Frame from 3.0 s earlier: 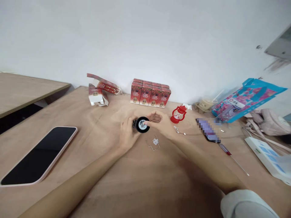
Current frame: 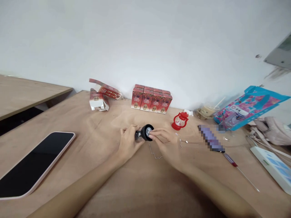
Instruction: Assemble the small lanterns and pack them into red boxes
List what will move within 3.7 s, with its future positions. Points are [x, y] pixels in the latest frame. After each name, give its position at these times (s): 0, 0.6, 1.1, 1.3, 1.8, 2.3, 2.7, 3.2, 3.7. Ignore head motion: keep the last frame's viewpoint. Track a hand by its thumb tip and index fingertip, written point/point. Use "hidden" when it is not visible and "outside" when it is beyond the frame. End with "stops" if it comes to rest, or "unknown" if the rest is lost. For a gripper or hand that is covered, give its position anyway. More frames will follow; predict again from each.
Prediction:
small white battery cover: [149, 131] [147, 132] [149, 135] [149, 136] [147, 135] [144, 128] [144, 129] [148, 132] [144, 134]
right hand: [152, 134]/[149, 136] [154, 136]/[146, 137] [152, 142]/[148, 141] [152, 144]/[147, 141] [152, 144]/[147, 140] [157, 141]/[152, 135] [162, 154]/[159, 154] [175, 142]/[174, 141] [175, 138]/[173, 139]

